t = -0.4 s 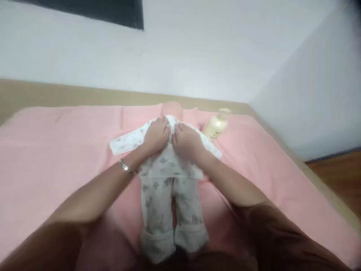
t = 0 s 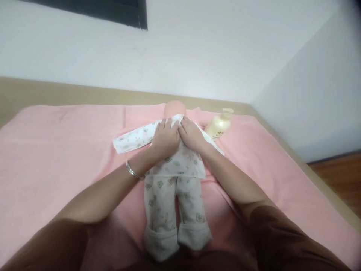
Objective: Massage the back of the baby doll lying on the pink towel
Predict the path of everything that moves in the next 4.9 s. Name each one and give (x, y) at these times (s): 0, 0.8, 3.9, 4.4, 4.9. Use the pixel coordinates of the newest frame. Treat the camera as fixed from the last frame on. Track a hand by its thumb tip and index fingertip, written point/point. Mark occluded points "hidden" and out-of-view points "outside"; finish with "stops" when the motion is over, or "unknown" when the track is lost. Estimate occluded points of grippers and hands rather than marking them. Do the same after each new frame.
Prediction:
left hand: (175, 132)/(177, 122) (170, 128)/(171, 120) (170, 128)/(171, 124) (170, 128)/(170, 125) (178, 126)/(169, 111)

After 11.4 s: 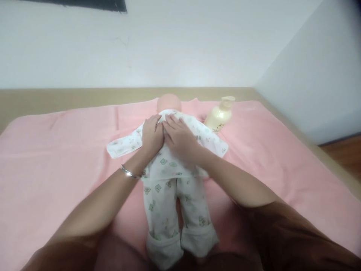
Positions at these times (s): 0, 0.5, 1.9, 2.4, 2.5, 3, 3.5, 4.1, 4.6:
left hand: (160, 124)/(164, 117) (158, 124)/(163, 117) (160, 124)/(165, 118) (163, 124)/(165, 117) (162, 123)/(163, 116) (165, 124)/(167, 121) (168, 129)/(172, 129) (163, 123)/(165, 119) (163, 122)/(164, 117)
right hand: (166, 134)/(162, 121) (164, 141)/(161, 125) (168, 127)/(163, 118) (171, 129)/(175, 119) (170, 129)/(174, 119) (173, 126)/(175, 125) (173, 122)/(175, 120) (172, 126)/(173, 114) (172, 126)/(174, 114)

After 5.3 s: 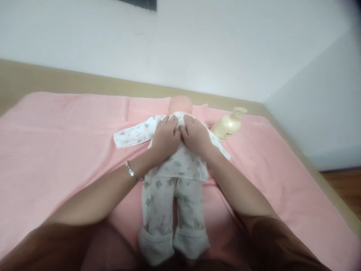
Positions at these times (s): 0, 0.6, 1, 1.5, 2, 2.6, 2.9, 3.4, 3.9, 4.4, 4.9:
left hand: (175, 129)/(178, 121) (180, 140)/(181, 127) (173, 124)/(175, 128) (176, 128)/(178, 123) (176, 125)/(178, 118) (178, 129)/(175, 118) (174, 123)/(173, 117) stops
right hand: (181, 126)/(181, 125) (186, 126)/(183, 124) (183, 133)/(182, 132) (185, 125)/(183, 124) (181, 129)/(183, 118) (184, 125)/(185, 121) (180, 130)/(180, 126) (182, 125)/(184, 114) (182, 125)/(184, 115) (179, 130)/(178, 126) (183, 129)/(183, 120)

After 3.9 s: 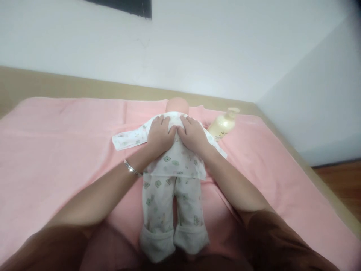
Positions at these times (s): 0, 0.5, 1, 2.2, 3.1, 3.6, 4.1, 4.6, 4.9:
left hand: (173, 127)/(170, 119) (171, 126)/(171, 120) (172, 124)/(172, 126) (175, 126)/(173, 126) (175, 127)/(175, 127) (174, 125)/(172, 125) (170, 126)/(173, 125) (168, 126)/(174, 123) (168, 125)/(173, 122)
right hand: (179, 126)/(180, 117) (177, 131)/(175, 127) (180, 130)/(180, 121) (182, 121)/(182, 120) (180, 122)/(180, 119) (179, 122)/(182, 119) (176, 132)/(171, 123) (178, 130)/(175, 119) (176, 129)/(173, 116)

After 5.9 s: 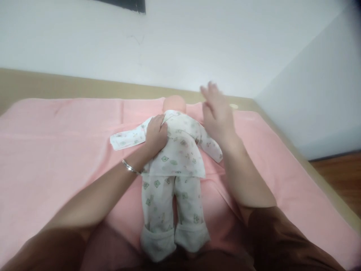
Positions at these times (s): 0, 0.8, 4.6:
left hand: (165, 124)/(169, 119) (205, 97)/(211, 97) (177, 111)/(177, 74)
right hand: (205, 103)/(194, 89) (215, 93)/(209, 103) (168, 167)/(184, 106)

